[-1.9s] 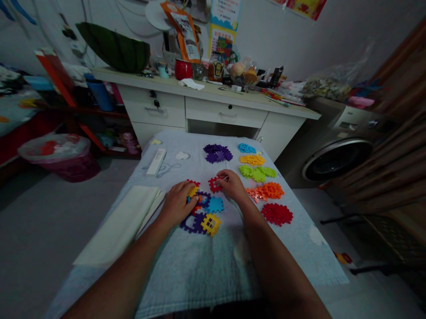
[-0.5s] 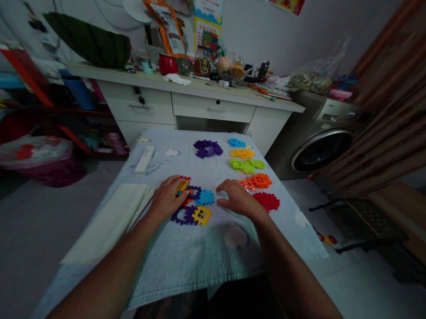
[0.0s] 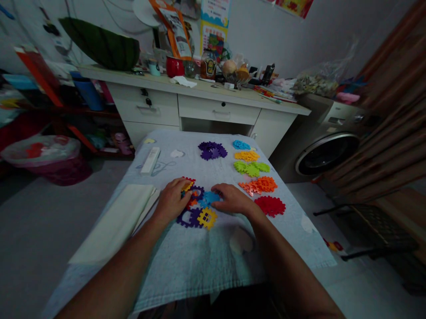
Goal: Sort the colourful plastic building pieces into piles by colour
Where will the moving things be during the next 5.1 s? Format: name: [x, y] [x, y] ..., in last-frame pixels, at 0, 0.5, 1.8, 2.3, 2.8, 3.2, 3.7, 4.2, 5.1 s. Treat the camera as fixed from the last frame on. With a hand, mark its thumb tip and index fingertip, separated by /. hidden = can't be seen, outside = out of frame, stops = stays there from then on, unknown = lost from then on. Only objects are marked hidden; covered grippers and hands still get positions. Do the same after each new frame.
light blue gear piece: [212, 198] [221, 169] [238, 144] [237, 143] hidden hidden hidden hidden hidden
purple square frame piece: [197, 192] [197, 192] [197, 192] [197, 192] [199, 192] [205, 187] [218, 159] [218, 158] hidden
purple gear piece: hidden hidden hidden hidden hidden hidden [195, 217] [195, 217] [199, 200]
left hand: [191, 190]/[193, 183] [190, 190]/[192, 183] [190, 190]/[192, 182] [190, 191]/[192, 182] [188, 194]/[192, 180] [184, 196]/[190, 177] [184, 193]/[188, 178] [190, 191]/[190, 180] [203, 212]/[201, 185]
right hand: [214, 204]/[211, 193] [224, 164]/[223, 170] [242, 144]/[241, 143] [243, 144]/[241, 141] [203, 198]/[201, 185] [208, 194]/[203, 183] [214, 162]/[215, 157] [217, 162]/[216, 157] [208, 184]/[209, 183]

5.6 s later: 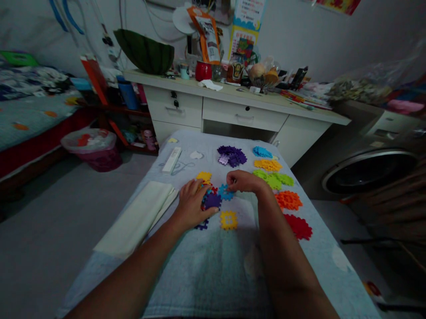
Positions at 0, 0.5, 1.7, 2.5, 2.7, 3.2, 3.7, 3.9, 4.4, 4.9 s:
light blue gear piece: [226, 192] [230, 185] [262, 150] [260, 150] hidden hidden hidden hidden hidden hidden
purple gear piece: [212, 201] [215, 205] [215, 205] [215, 205] [215, 205] [215, 205] [215, 205] [214, 204] [219, 203] [230, 175]
left hand: [216, 208]/[212, 187] [214, 200]/[209, 184] [214, 205]/[213, 187] [214, 204]/[214, 188] [214, 204]/[214, 188] [213, 214]/[211, 186] [201, 230]/[208, 189] [203, 226]/[208, 186] [212, 220]/[212, 185] [213, 219]/[213, 185]
right hand: [230, 190]/[230, 188] [233, 192]/[231, 181] [262, 154]/[268, 149] [265, 160]/[264, 160] [265, 161]/[264, 159] [239, 180]/[237, 175] [219, 212]/[219, 198] [219, 209]/[219, 201] [222, 209]/[222, 196] [236, 176]/[236, 172]

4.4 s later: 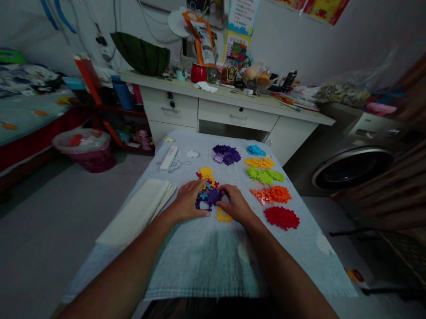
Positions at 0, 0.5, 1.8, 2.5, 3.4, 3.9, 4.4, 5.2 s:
purple gear piece: [214, 197] [224, 172] hidden hidden hidden hidden hidden hidden
left hand: [208, 214]/[208, 181] [209, 213]/[208, 182] [208, 208]/[207, 181] [208, 208]/[205, 177] [208, 207]/[202, 173] stops
right hand: [217, 203]/[217, 191] [231, 172]/[230, 169] [207, 178]/[205, 176] [207, 177]/[205, 179] [210, 178]/[205, 180] [209, 178]/[206, 171] [208, 176]/[207, 169] [205, 181]/[203, 167]

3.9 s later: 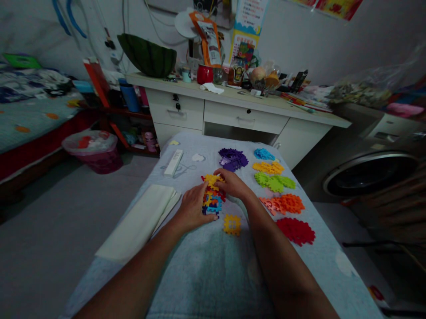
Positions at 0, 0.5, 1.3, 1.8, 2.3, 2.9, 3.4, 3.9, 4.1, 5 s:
yellow square frame piece: [212, 181] [212, 180] [212, 180] [213, 178] [230, 166] [264, 164] [275, 171] [278, 164] [273, 164] hidden
left hand: [215, 216]/[209, 182] [215, 216]/[207, 181] [214, 215]/[207, 180] [214, 215]/[207, 180] [215, 216]/[213, 188] stops
right hand: [215, 184]/[213, 177] [214, 182]/[214, 175] [212, 188]/[209, 172] [212, 187]/[210, 170] [228, 174]/[228, 159] [260, 170]/[259, 157] [273, 176]/[269, 165] [276, 167]/[277, 162] [272, 166]/[273, 162] [230, 230]/[226, 206]

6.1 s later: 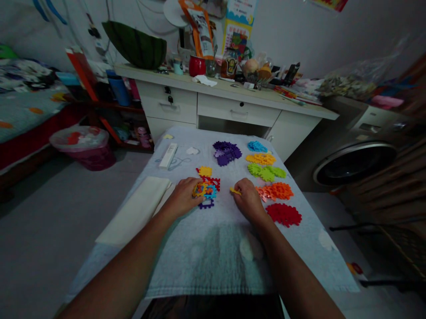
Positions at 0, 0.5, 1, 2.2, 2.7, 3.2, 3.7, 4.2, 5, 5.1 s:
yellow square window piece: [236, 191] [234, 198] [260, 158] hidden hidden hidden hidden hidden hidden hidden
yellow arch frame piece: [200, 190] [201, 187] [200, 189] [203, 185] [202, 188] [227, 181] [228, 184] [255, 157] [251, 158] hidden
left hand: [203, 197]/[204, 182] [205, 196]/[205, 181] [197, 197]/[205, 180] [196, 194]/[205, 176] [195, 192]/[203, 176] [198, 191]/[202, 177] stops
right hand: [233, 193]/[234, 193] [232, 206]/[231, 192] [258, 164]/[257, 157] [212, 192]/[209, 183] [204, 197]/[203, 190] [231, 175]/[228, 176] [225, 188]/[228, 175] [254, 161]/[255, 153] [255, 154]/[253, 150] [244, 156]/[242, 152]

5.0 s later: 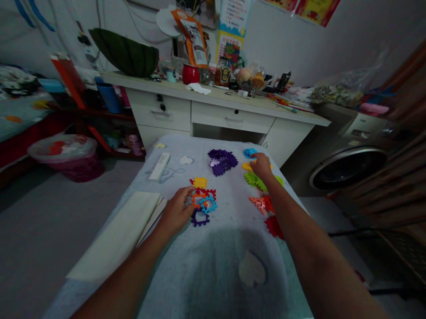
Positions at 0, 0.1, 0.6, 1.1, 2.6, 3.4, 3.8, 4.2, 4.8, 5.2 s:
solid yellow square piece: [200, 183] [200, 183] [199, 183] [198, 184] [215, 182] [216, 184] [222, 186] [222, 187] [258, 162] [262, 161]
right hand: [252, 163]/[250, 158] [240, 165]/[238, 161] [201, 191]/[200, 182] [201, 191]/[201, 187] [213, 186]/[218, 180] [219, 186]/[219, 180] [219, 191]/[224, 183] [220, 194]/[223, 186] [259, 166]/[261, 157] [266, 164]/[265, 157]

